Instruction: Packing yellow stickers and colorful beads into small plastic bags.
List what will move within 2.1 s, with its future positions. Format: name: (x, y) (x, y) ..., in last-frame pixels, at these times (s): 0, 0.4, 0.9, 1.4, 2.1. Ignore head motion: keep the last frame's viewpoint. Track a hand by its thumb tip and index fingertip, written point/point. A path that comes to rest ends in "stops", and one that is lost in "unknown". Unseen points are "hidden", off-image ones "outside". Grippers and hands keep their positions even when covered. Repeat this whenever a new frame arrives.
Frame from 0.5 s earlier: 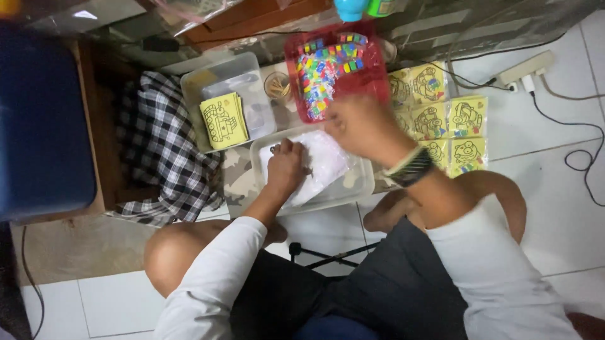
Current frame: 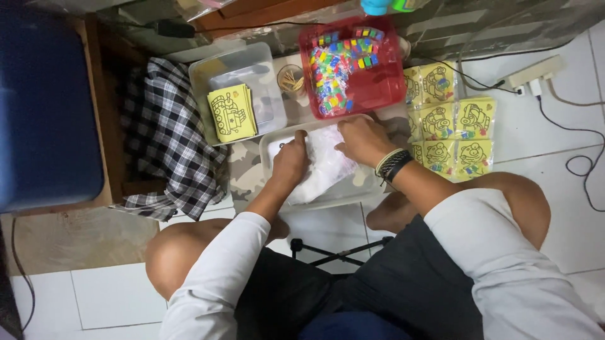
small clear plastic bag: hidden hidden hidden (328, 137) (312, 100)
left hand: (306, 164)/(302, 138) (317, 165)/(307, 144) (318, 165)/(319, 146) (318, 151)/(319, 145) (310, 118)/(315, 107)
right hand: (341, 146)/(345, 134) (348, 150)/(350, 130) (342, 154)/(344, 136) (334, 144)/(334, 91) (316, 89)/(319, 86)

